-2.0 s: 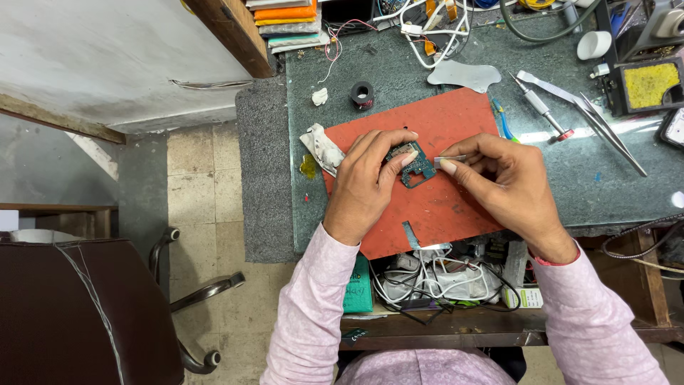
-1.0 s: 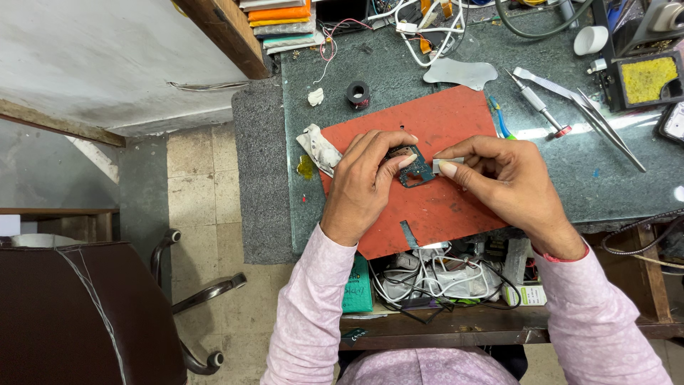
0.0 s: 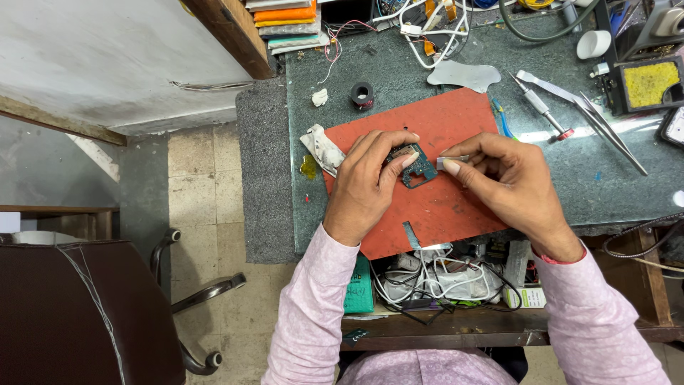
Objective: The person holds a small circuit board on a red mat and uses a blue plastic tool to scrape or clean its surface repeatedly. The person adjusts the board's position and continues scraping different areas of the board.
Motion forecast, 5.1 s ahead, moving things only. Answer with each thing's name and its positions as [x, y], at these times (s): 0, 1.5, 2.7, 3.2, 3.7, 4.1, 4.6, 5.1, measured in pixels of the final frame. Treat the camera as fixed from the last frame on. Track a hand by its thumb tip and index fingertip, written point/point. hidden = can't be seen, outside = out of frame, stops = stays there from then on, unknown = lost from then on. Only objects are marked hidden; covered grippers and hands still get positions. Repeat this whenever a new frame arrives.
small rectangular metal blade: [449, 163] [456, 165] [460, 147] stops
blue and green toothbrush: [507, 129] [507, 129] [507, 129] [507, 129] [507, 129] [515, 142] [504, 163] [483, 188]
left hand: [410, 156]/[411, 138] [411, 156]/[410, 138] [402, 150]/[408, 127] [399, 148]/[405, 122] [397, 150]/[403, 124] [395, 150]/[395, 123] [399, 153]/[402, 125] [400, 158]/[403, 126]
right hand: [451, 168]/[448, 158] [459, 169]/[455, 161] [470, 145]/[469, 135] [468, 148]/[467, 137] [521, 129]/[519, 122] [505, 143]/[517, 125] [506, 161]/[510, 154] [488, 196]/[493, 180]

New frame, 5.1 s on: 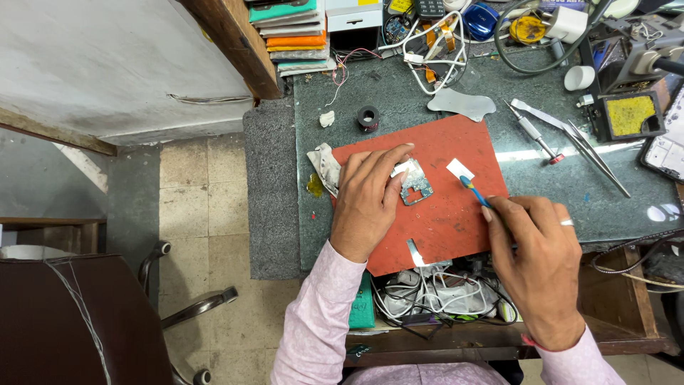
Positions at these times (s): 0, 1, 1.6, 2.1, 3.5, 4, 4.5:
blue and green toothbrush: [486, 205] [429, 203] [426, 200] [428, 205] [434, 217] [433, 216] [431, 209]
right hand: [488, 212]/[493, 198] [431, 224]/[427, 197] [428, 223]/[423, 194] [428, 230]/[424, 200] [435, 238]/[431, 209] [432, 234]/[430, 204] [434, 228]/[429, 202]

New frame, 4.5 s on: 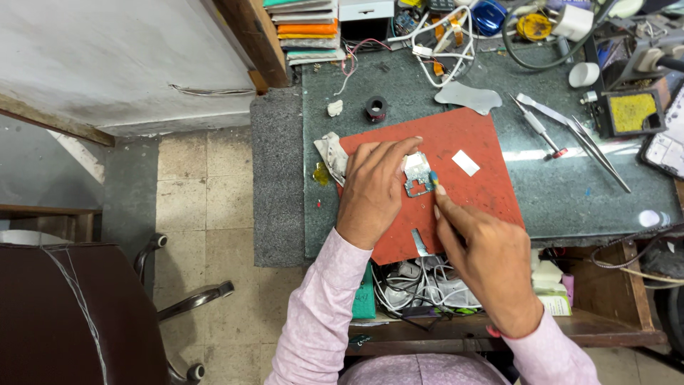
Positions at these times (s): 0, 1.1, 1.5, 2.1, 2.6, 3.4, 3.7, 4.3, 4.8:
blue and green toothbrush: [441, 197] [442, 205] [444, 202] [443, 199] [433, 178] [428, 174] [434, 189] [433, 187] [432, 181]
right hand: [441, 217]/[437, 191] [442, 224]/[437, 199] [443, 223]/[440, 194] [444, 220]/[438, 191] [429, 195]/[428, 171] [427, 191]/[424, 167] [434, 207]/[431, 182] [432, 204]/[430, 181] [431, 200]/[429, 177]

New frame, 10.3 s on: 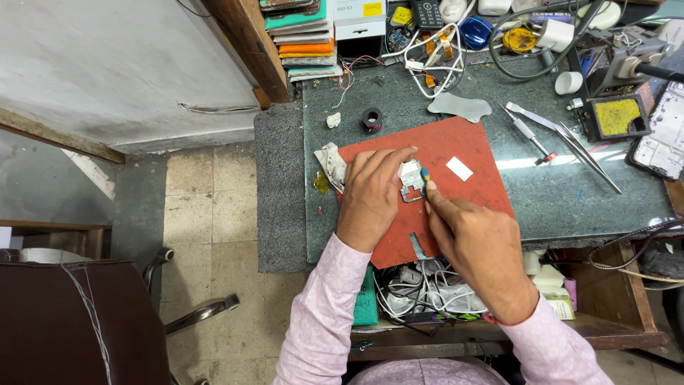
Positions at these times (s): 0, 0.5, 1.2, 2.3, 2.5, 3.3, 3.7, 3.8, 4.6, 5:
right hand: [429, 210]/[428, 189] [434, 209]/[429, 187] [442, 213]/[436, 188] [431, 196]/[423, 160] [429, 196]/[422, 157] [435, 212]/[426, 178] [429, 198]/[418, 167] [426, 195]/[417, 164] [431, 210]/[424, 177] [425, 199]/[418, 167]

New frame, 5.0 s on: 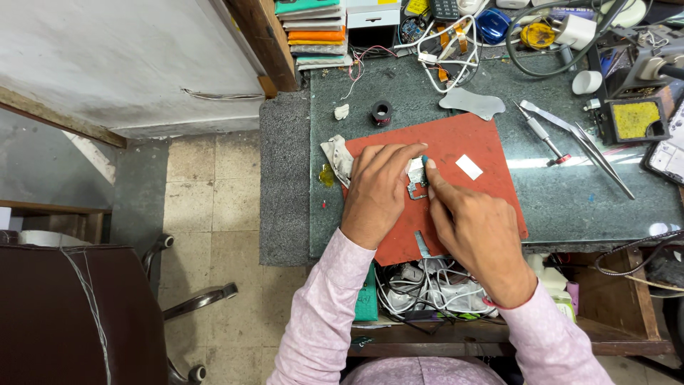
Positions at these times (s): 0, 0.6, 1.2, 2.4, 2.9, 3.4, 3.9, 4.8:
blue and green toothbrush: [433, 185] [432, 183] [435, 190] [433, 208] [456, 216] [444, 215] [437, 196] [437, 191]
left hand: [406, 171]/[422, 144] [401, 171]/[419, 142] [405, 169]/[422, 144] [402, 184]/[437, 158] [394, 199]/[415, 163] [422, 209]/[415, 163] [421, 205]/[412, 170] [422, 204]/[412, 169]
right hand: [433, 197]/[427, 163] [433, 198]/[427, 166] [434, 204]/[431, 171] [432, 221]/[427, 186] [455, 226]/[460, 189] [442, 228]/[440, 191] [439, 211]/[432, 177] [438, 208]/[431, 174]

